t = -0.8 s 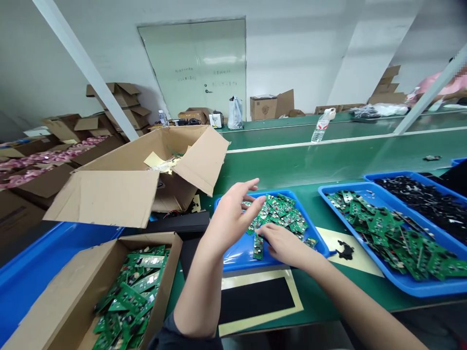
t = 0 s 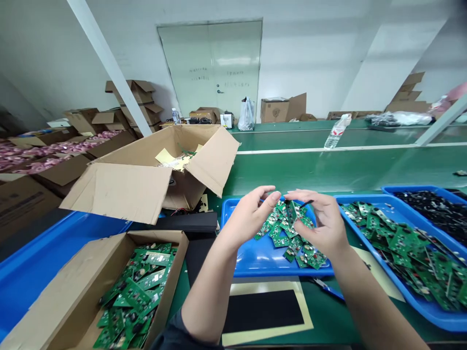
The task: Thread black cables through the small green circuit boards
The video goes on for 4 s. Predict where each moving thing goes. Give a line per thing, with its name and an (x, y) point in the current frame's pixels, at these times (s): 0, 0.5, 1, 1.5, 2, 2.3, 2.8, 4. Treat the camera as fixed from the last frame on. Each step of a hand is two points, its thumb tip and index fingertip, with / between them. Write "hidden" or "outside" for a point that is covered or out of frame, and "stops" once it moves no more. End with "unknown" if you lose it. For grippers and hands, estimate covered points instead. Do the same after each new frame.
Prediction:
small green circuit board: (292, 216) hidden (272, 195) (318, 199) hidden hidden hidden (302, 200)
thin black strip: (306, 203) (308, 204) (310, 205) (306, 205) (301, 207) (301, 217) (298, 213) (332, 222)
left hand: (280, 194)/(280, 193) (278, 187)/(271, 196) (258, 179)/(261, 186) (297, 197)/(295, 193) (310, 202)/(298, 212) (317, 207)/(295, 222) (301, 203)/(288, 214) (274, 184)/(284, 191)
right hand: (290, 217)/(299, 204) (290, 214)/(305, 202) (319, 193)/(319, 195) (304, 200)/(303, 184) (309, 200)/(296, 197) (312, 195)/(302, 203) (306, 184)/(301, 167) (326, 215)/(325, 226)

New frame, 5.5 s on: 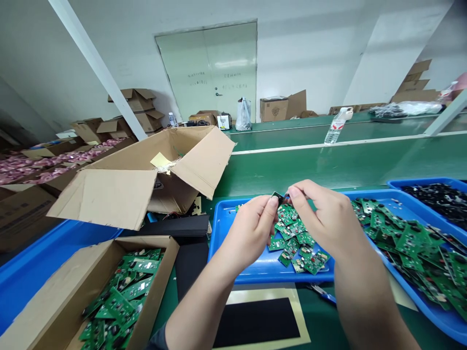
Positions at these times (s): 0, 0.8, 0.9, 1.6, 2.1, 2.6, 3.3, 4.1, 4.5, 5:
small green circuit board: (277, 199) (275, 197) (277, 198) (285, 198) (286, 198) (288, 199) (272, 193) (282, 207) (280, 203) (279, 204)
thin black strip: (287, 197) (296, 177) (298, 176) (305, 185) (308, 181) (305, 186) (290, 202) (297, 224) (298, 224) (303, 231)
left hand: (280, 197)/(278, 224) (276, 197)/(290, 211) (277, 199)/(292, 207) (283, 205)/(298, 206) (281, 202)/(299, 196) (287, 206)/(298, 199) (280, 204)/(282, 179) (293, 228)/(293, 194) (288, 220)/(287, 189) (287, 220)/(286, 189)
right hand: (292, 192)/(290, 205) (330, 189)/(326, 186) (312, 200)/(306, 207) (296, 193)/(301, 204) (296, 190)/(301, 201) (295, 198)/(298, 210) (295, 207)/(288, 186) (282, 215)/(298, 234) (289, 215)/(299, 230) (292, 223)/(305, 245)

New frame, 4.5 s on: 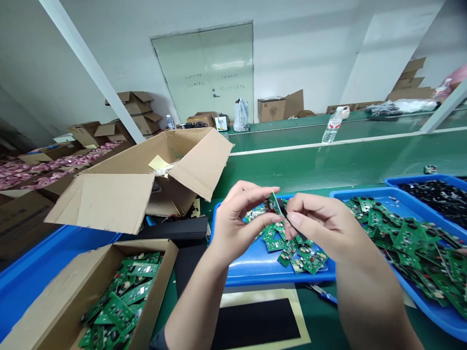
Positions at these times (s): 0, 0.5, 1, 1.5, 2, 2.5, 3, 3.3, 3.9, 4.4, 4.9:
small green circuit board: (276, 205) (275, 206) (284, 209) (277, 204) (276, 211) (281, 228) (284, 210) (283, 209) (284, 214) (276, 203) (278, 204)
thin black strip: (293, 226) (298, 233) (289, 207) (287, 195) (288, 193) (296, 195) (301, 197) (302, 204) (303, 202) (289, 205) (289, 209)
left hand: (284, 221)/(282, 191) (283, 222)/(281, 192) (291, 236)/(293, 200) (286, 225)/(287, 187) (281, 221)/(285, 191) (286, 230)/(298, 209) (294, 227)/(291, 199) (292, 224)/(292, 196) (289, 233)/(298, 205) (281, 212)/(281, 189) (283, 216)/(286, 191)
right hand: (285, 217)/(295, 231) (288, 225)/(300, 247) (287, 214)/(294, 225) (295, 196)/(293, 175) (300, 195)/(289, 190) (302, 195)/(287, 184) (300, 203)/(299, 196) (300, 208)/(298, 215) (303, 203)/(303, 210) (293, 224)/(281, 212) (290, 210)/(292, 220)

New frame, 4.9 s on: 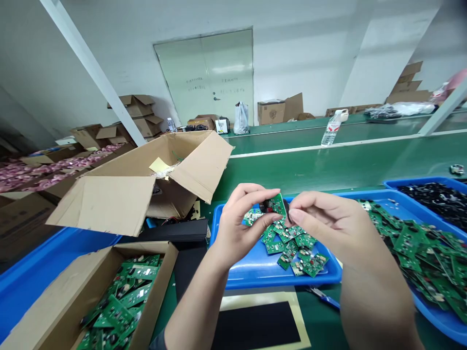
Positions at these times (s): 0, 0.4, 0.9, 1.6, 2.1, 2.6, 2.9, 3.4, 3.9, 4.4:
small green circuit board: (277, 206) (277, 206) (280, 205) (277, 215) (273, 219) (269, 225) (265, 214) (267, 217) hidden hidden
thin black strip: (287, 211) (288, 209) (282, 202) (277, 198) (270, 199) (262, 202) (254, 193) (260, 196) hidden hidden
left hand: (281, 218)/(284, 194) (284, 219)/(284, 194) (287, 215)/(287, 201) (286, 214)/(284, 195) (273, 208)/(280, 192) (266, 207)/(272, 198) (260, 198)/(260, 186) (260, 198)/(261, 195) (293, 228)/(292, 205) (295, 243)/(297, 225)
right hand: (288, 212)/(291, 223) (286, 215)/(289, 221) (286, 204)/(286, 211) (282, 207)/(280, 209) (280, 203)/(274, 211) (302, 181)/(302, 185) (310, 180)/(314, 172) (274, 218)/(273, 186) (356, 232)/(363, 215) (398, 250)/(401, 245)

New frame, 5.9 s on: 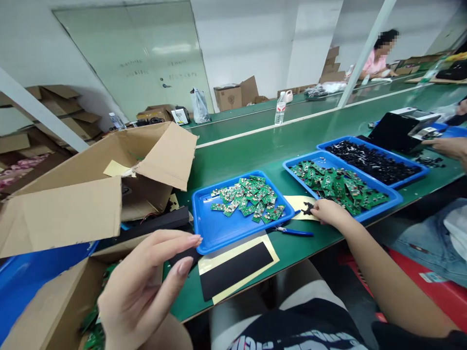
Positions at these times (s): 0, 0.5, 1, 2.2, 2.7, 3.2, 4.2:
yellow backing sheet with black strips: (237, 268) (237, 268) (237, 268) (244, 268) (243, 268) (249, 268) (248, 269)
left hand: (189, 256)/(201, 244) (215, 280)/(217, 281) (205, 284)/(209, 284) (219, 288)/(210, 277) (223, 282)/(212, 272) (224, 280)/(213, 264) (221, 279)/(213, 267)
right hand: (309, 216)/(312, 214) (306, 215)/(309, 213) (309, 217)/(317, 221) (271, 242)/(276, 255) (269, 246)/(272, 258) (270, 244)/(278, 259) (272, 242)/(271, 247)

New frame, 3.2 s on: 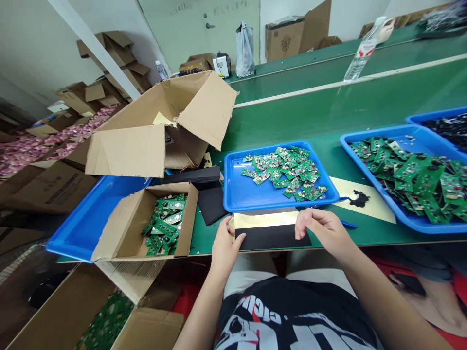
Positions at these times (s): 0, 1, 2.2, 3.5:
left hand: (241, 234)/(233, 218) (239, 232)/(233, 221) (265, 230)/(271, 227) (209, 242)/(219, 243)
right hand: (299, 218)/(303, 234) (300, 217)/(296, 221) (284, 250)/(258, 220) (264, 241)/(254, 236)

